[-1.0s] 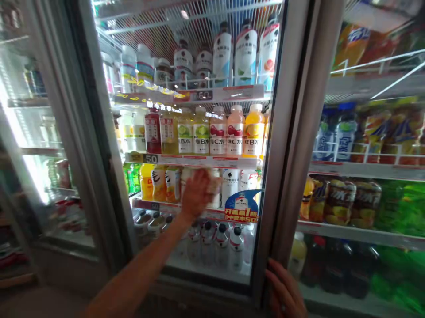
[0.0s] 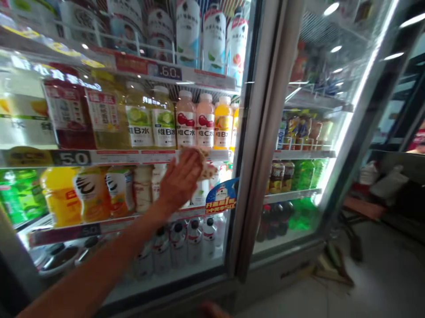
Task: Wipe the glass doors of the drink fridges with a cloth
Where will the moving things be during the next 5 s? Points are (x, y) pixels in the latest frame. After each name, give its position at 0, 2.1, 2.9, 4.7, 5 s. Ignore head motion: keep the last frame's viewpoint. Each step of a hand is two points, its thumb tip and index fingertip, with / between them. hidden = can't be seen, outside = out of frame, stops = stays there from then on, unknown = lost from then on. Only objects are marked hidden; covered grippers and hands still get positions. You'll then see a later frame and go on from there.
beige wiping cloth: (198, 164) (275, 179) (321, 160) (309, 187) (306, 187)
left hand: (195, 177)/(200, 165) (274, 188)/(278, 184) (269, 187)/(279, 180) (276, 197)/(287, 185) (276, 198)/(286, 186)
right hand: (205, 293)/(205, 275) (282, 180)/(283, 169) (309, 171)/(319, 158) (308, 193)/(312, 184) (304, 195)/(310, 185)

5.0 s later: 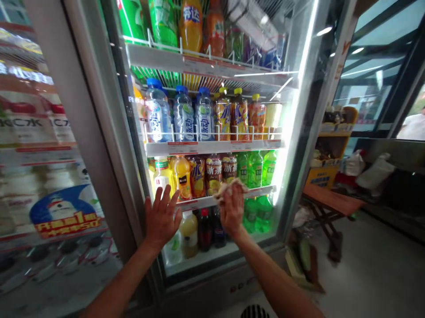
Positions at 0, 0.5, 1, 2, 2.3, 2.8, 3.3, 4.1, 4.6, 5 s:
beige wiping cloth: (230, 189) (236, 183) (282, 157) (247, 188) (275, 196) (234, 179) (224, 162) (234, 122) (290, 104) (257, 82)
left hand: (180, 207)/(179, 192) (179, 209)/(180, 194) (181, 208)/(180, 193) (180, 214)/(181, 200) (180, 234)/(186, 218) (178, 212)/(185, 194) (175, 177)/(178, 158) (177, 148)/(175, 121) (191, 145)/(191, 118) (168, 129)/(161, 98)
right hand: (230, 199)/(232, 186) (231, 192)/(229, 181) (269, 166)/(278, 152) (244, 196)/(251, 183) (261, 205)/(274, 195) (233, 189)/(234, 174) (233, 163)/(227, 149) (236, 135)/(230, 118) (278, 114)/(288, 96) (251, 94)/(254, 70)

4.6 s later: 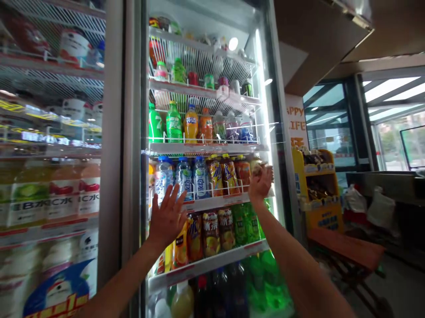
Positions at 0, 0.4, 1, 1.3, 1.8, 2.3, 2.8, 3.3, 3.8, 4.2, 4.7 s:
beige wiping cloth: (260, 170) (233, 160) (205, 170) (187, 147) (222, 177) (200, 231) (171, 183) (207, 232) (239, 238) (255, 244) (244, 229)
left hand: (187, 210)/(187, 191) (170, 201)/(167, 181) (205, 183)/(203, 171) (191, 161)/(198, 149) (214, 188)/(225, 180) (195, 231)/(212, 227) (181, 215)/(193, 202) (201, 242)/(215, 236) (234, 235)/(245, 234) (254, 249)/(263, 243) (243, 252)/(254, 241)
right hand: (253, 177)/(257, 164) (229, 167)/(229, 153) (219, 187)/(221, 170) (230, 188)/(230, 174) (233, 190)/(231, 179) (234, 192)/(230, 180) (234, 194)/(230, 181) (239, 212)/(236, 197) (262, 227)/(260, 211) (278, 230)/(275, 215) (277, 237)/(273, 221)

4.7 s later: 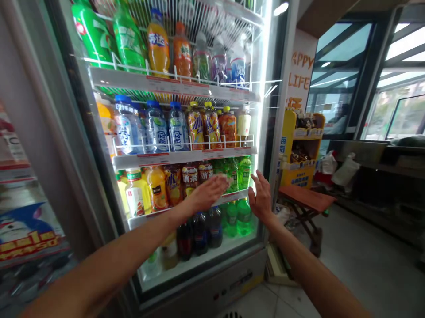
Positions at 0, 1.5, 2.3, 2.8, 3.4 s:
beige wiping cloth: (221, 182) (166, 191) (154, 160) (215, 150) (183, 182)
left hand: (218, 200)/(229, 193) (157, 208)/(174, 200) (147, 186)/(139, 161) (149, 188)/(124, 165) (153, 203)/(140, 183)
right hand: (251, 189)/(250, 175) (203, 203)/(196, 189) (138, 187)/(137, 166) (198, 163)/(199, 151) (200, 187)/(195, 175)

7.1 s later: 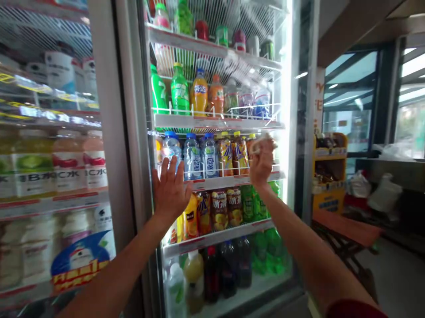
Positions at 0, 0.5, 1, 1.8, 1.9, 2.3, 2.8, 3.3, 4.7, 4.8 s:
beige wiping cloth: hidden (230, 147) (209, 149) (248, 127) (269, 124) (274, 135) (232, 168) (271, 176) (240, 234) (276, 227)
left hand: (190, 182)/(184, 161) (190, 174)/(181, 151) (186, 166)/(180, 144) (186, 158)/(180, 136) (189, 159)/(182, 137) (200, 166)/(198, 143) (208, 185)/(208, 163) (209, 209)/(209, 188) (203, 266)/(207, 244) (202, 270)/(207, 248)

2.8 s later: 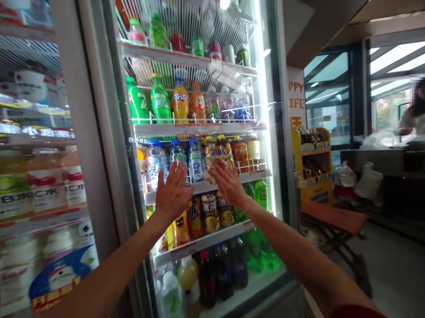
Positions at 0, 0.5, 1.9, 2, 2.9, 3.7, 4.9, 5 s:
beige wiping cloth: (216, 170) (253, 175) (229, 234) (263, 223) (251, 253) (248, 201) (212, 162) (250, 144)
left hand: (192, 189)/(189, 168) (195, 212)/(192, 192) (193, 269)/(196, 247) (193, 273)/(196, 251) (190, 307)/(195, 282) (181, 250)/(180, 229) (178, 184)/(175, 164) (176, 179)/(171, 159)
right hand: (232, 171)/(228, 156) (241, 186)/(242, 172) (234, 241)/(231, 228) (247, 236)/(252, 222) (241, 268)/(248, 256) (244, 216)/(249, 202) (223, 165)/(219, 151) (236, 155)/(238, 141)

